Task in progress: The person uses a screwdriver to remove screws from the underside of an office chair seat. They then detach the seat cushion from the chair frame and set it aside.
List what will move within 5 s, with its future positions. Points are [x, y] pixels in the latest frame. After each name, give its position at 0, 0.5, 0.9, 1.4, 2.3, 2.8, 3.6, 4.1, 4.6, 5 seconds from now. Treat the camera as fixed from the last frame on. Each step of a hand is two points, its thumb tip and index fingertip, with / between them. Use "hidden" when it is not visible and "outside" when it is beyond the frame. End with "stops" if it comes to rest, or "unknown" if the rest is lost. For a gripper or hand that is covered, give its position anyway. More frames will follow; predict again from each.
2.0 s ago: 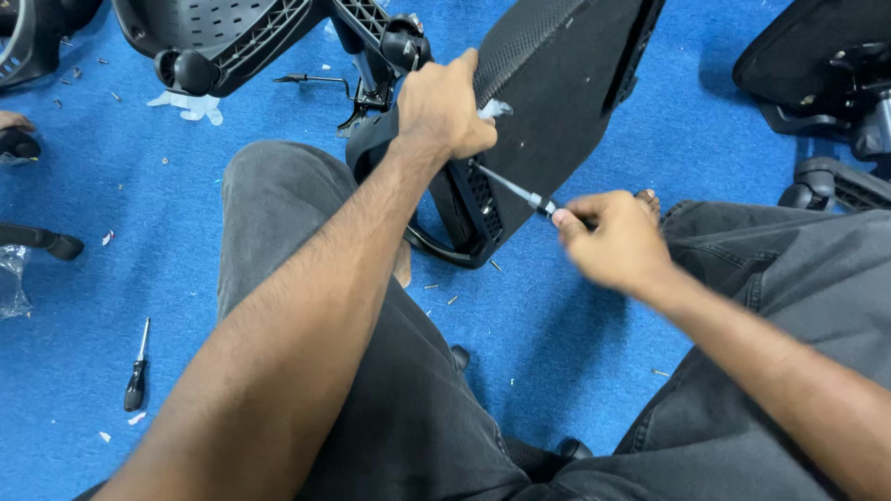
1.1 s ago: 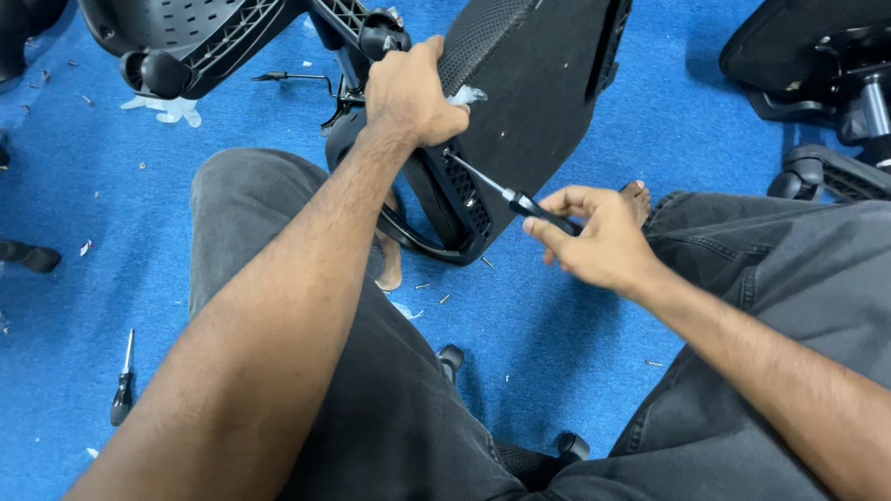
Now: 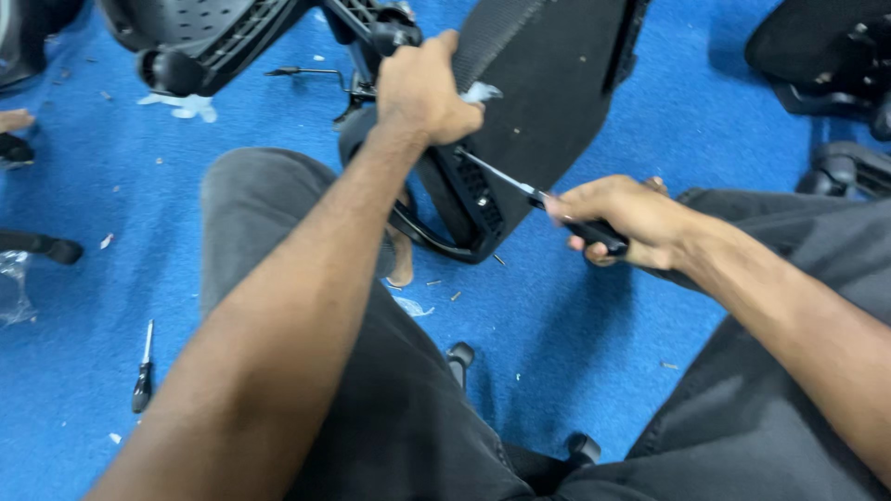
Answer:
black-handled screwdriver: [540, 199] [534, 197] [534, 200] [542, 185] [535, 200] [539, 198] [540, 189] [542, 173] [530, 196] [549, 173]
left hand: [475, 108]/[451, 39] [468, 101]/[448, 38] [462, 101]/[449, 45] [464, 99]/[450, 38] [470, 98]/[446, 31] [468, 93]/[450, 25] stops
right hand: [547, 200]/[555, 222] [549, 196]/[540, 218] [548, 205]/[552, 230] [557, 198]/[561, 187] [550, 196]/[547, 224] [559, 199]/[550, 221] [562, 189]/[560, 212] [559, 193]/[572, 184] [551, 200]/[553, 222] [556, 192]/[567, 192]

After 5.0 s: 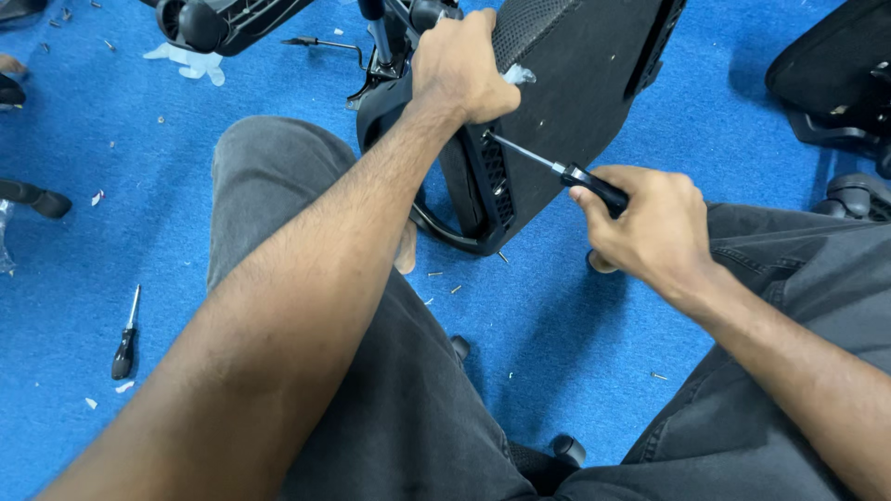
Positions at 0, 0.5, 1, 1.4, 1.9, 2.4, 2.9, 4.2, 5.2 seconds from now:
black-handled screwdriver: [572, 174] [560, 192] [570, 172] [560, 193] [551, 195] [559, 184] [562, 176] [548, 190] [535, 190]
black chair seat with armrests: [555, 89] [554, 89] [555, 89] [554, 92] [554, 91] [553, 89] [549, 91] [544, 95] [537, 93]
small silver screw: [487, 134] [485, 136] [487, 136] [485, 140] [484, 137] [481, 134] [479, 135] [476, 137] [468, 129]
left hand: [491, 87]/[482, 17] [490, 89]/[478, 18] [486, 89]/[477, 18] [490, 91]/[479, 22] [489, 86]/[480, 14] [491, 87]/[477, 17] [487, 86]/[471, 15] [480, 87]/[470, 20] [485, 80]/[459, 16]
right hand: [579, 193]/[588, 194] [573, 191]/[570, 217] [587, 202]/[592, 182] [576, 202]/[564, 227] [567, 197]/[558, 221] [579, 201]/[582, 206] [572, 191]/[584, 186] [563, 191]/[562, 217] [546, 186]/[540, 216]

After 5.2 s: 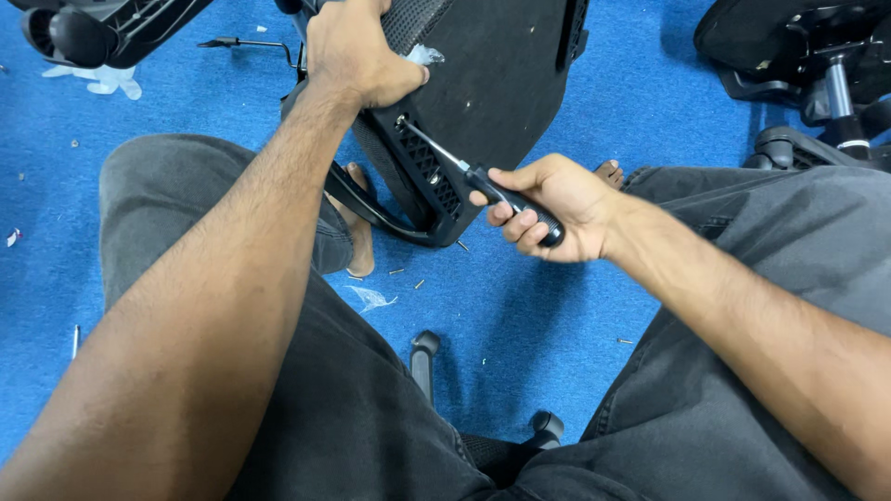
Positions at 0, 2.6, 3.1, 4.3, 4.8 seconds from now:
black-handled screwdriver: [476, 177] [488, 231] [462, 218] [456, 238] [470, 259]
small silver screw: [402, 121] hidden hidden hidden [461, 70]
right hand: [485, 172]/[484, 202] [490, 237]/[493, 227] [471, 233]/[471, 222] [448, 250]/[457, 237] [478, 274]/[489, 267]

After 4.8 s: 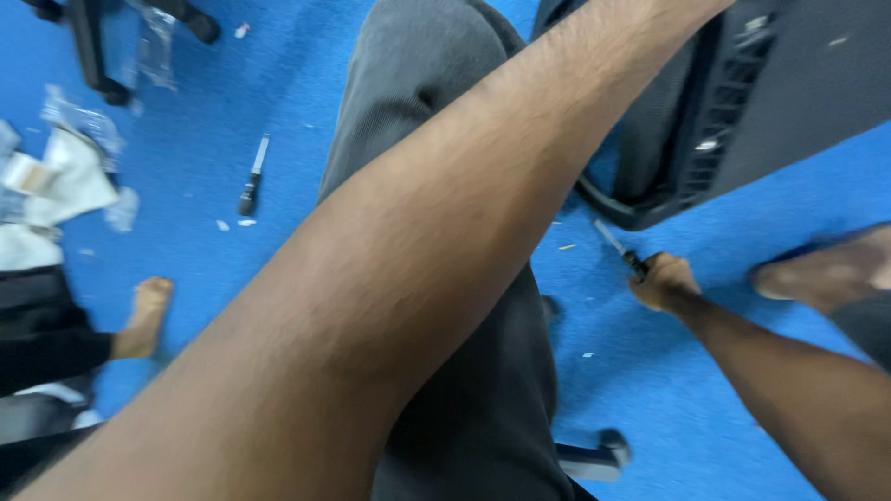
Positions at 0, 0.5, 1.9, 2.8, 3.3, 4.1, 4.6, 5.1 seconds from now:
black-handled screwdriver: [631, 259] [680, 234] outside outside outside outside outside outside
black chair seat with armrests: hidden [743, 40] outside outside outside outside outside outside
right hand: [633, 280]/[646, 277] [668, 265]/[680, 263] [843, 175]/[830, 185] outside outside outside outside outside

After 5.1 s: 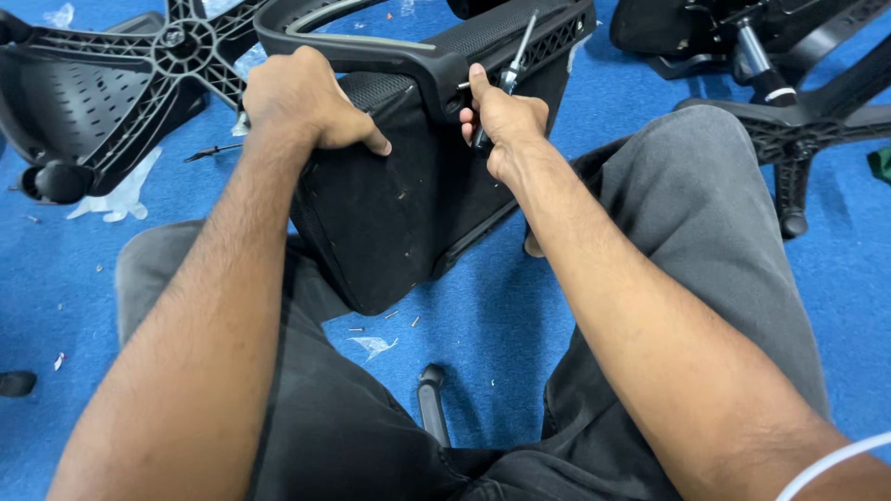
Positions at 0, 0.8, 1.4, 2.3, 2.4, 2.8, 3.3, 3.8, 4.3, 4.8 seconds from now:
black-handled screwdriver: [507, 84] [440, 100] [397, 118] [337, 103] [340, 100] [379, 136] [403, 122] [414, 99] [402, 122] [399, 129]
black chair seat with armrests: [425, 167] [385, 159] [358, 138] [359, 170] [360, 173] [368, 170] [364, 169] [360, 166] stops
small silver screw: [464, 85] [393, 103] [351, 132] hidden hidden hidden [324, 121] stops
left hand: [384, 151]/[327, 108] [382, 97]/[337, 14] [283, 73]/[226, 21] [275, 138]/[231, 95] [281, 142]/[238, 97] [305, 139]/[260, 92] [316, 128]/[266, 87] stops
right hand: [475, 66]/[473, 98] [402, 83]/[401, 99] [358, 112]/[356, 122] [300, 120]/[299, 123] [302, 120]/[303, 122] [316, 118]/[333, 151] [372, 133]/[376, 151] [437, 115]/[433, 87] [427, 131]/[418, 105] [415, 128]/[424, 123]

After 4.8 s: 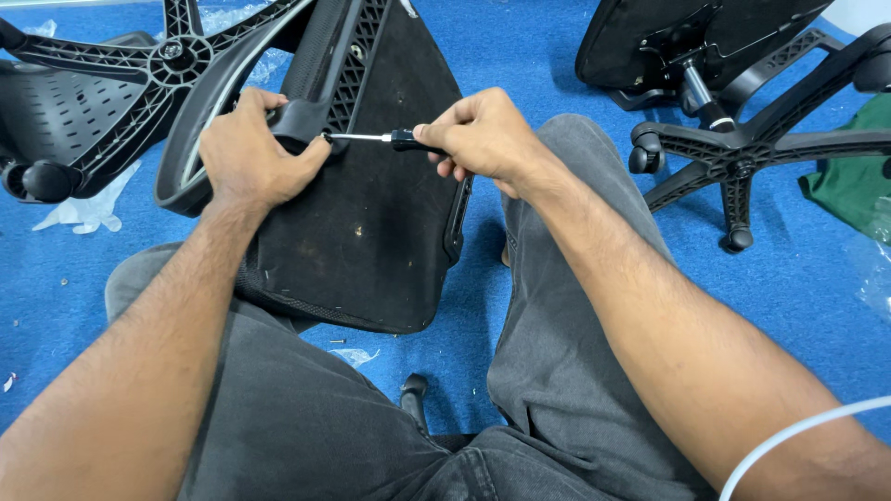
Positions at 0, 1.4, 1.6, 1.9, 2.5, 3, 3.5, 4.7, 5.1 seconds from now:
black-handled screwdriver: [402, 139] [393, 120] [392, 122] [394, 130] [387, 119] [398, 131] [402, 130] [406, 120] [386, 117]
left hand: [319, 141]/[272, 102] [333, 159]/[266, 109] [333, 161]/[267, 109] [333, 160]/[268, 110] [334, 159]/[270, 112] [336, 159]/[272, 111] [339, 156]/[276, 107] stops
right hand: [417, 139]/[424, 135] [424, 97]/[436, 97] [427, 104]/[432, 107] [424, 120]/[444, 102] [435, 85]/[471, 117] [447, 83]/[473, 120] [436, 106]/[464, 125] [440, 123]/[452, 92] [423, 122]/[413, 84]

